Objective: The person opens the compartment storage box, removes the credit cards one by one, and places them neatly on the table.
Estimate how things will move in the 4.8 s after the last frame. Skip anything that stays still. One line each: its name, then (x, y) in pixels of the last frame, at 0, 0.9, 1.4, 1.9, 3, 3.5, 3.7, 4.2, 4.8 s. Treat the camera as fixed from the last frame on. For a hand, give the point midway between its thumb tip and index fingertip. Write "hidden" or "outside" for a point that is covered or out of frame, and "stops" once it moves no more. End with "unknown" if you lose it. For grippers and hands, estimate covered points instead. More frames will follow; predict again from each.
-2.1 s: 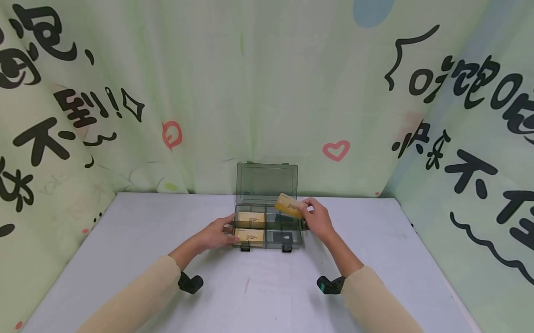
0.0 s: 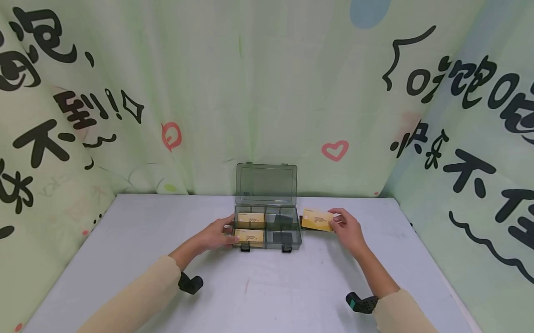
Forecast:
yellow credit card: (317, 220) (324, 235) (319, 241) stops
right hand: (335, 214) (340, 226) (336, 234) (333, 234) (325, 228) (315, 222) (311, 220) (300, 219) (285, 221)

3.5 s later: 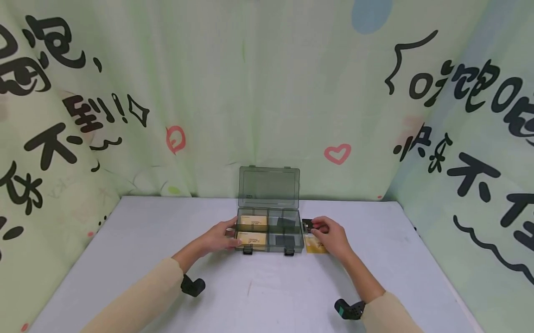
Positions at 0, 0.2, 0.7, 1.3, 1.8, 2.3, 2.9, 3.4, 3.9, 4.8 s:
right hand: (318, 225) (313, 223) (302, 222) (287, 224) (275, 229) (270, 232) (266, 234) stops

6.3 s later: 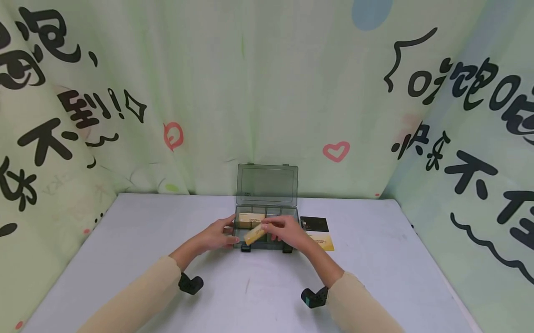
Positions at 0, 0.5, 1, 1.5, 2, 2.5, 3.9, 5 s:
yellow credit card: (256, 233) (267, 225) (276, 225) (290, 224) (303, 225) (315, 227) (346, 241) (346, 243)
right hand: (270, 222) (283, 216) (292, 218) (307, 218) (320, 218) (331, 220) (363, 233) (360, 237)

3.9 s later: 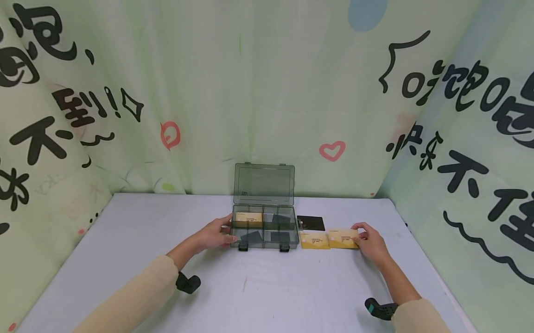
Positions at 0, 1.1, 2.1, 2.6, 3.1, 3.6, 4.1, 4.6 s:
right hand: (358, 232) (355, 236) (329, 221) (314, 218) (303, 215) (293, 214) (285, 212) (279, 211)

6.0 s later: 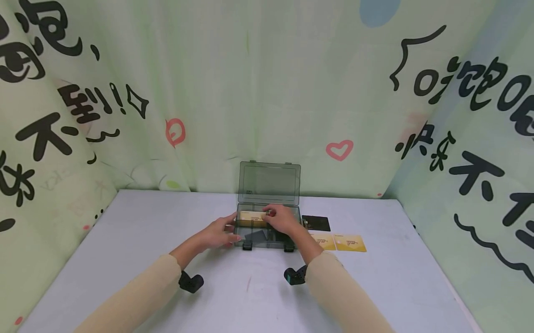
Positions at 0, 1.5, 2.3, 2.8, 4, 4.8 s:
yellow credit card: (254, 217) (254, 217) (254, 216) (255, 211) (269, 207) (287, 209)
right hand: (269, 213) (269, 211) (271, 212) (273, 208) (288, 204) (305, 204)

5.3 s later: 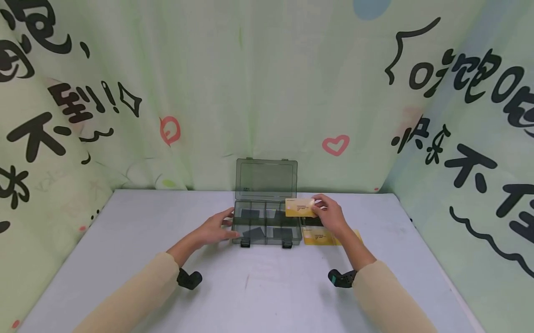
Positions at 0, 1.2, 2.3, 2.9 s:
yellow credit card: (300, 207) (333, 213) (343, 220) (342, 220)
right hand: (317, 202) (350, 207) (360, 213) (358, 214)

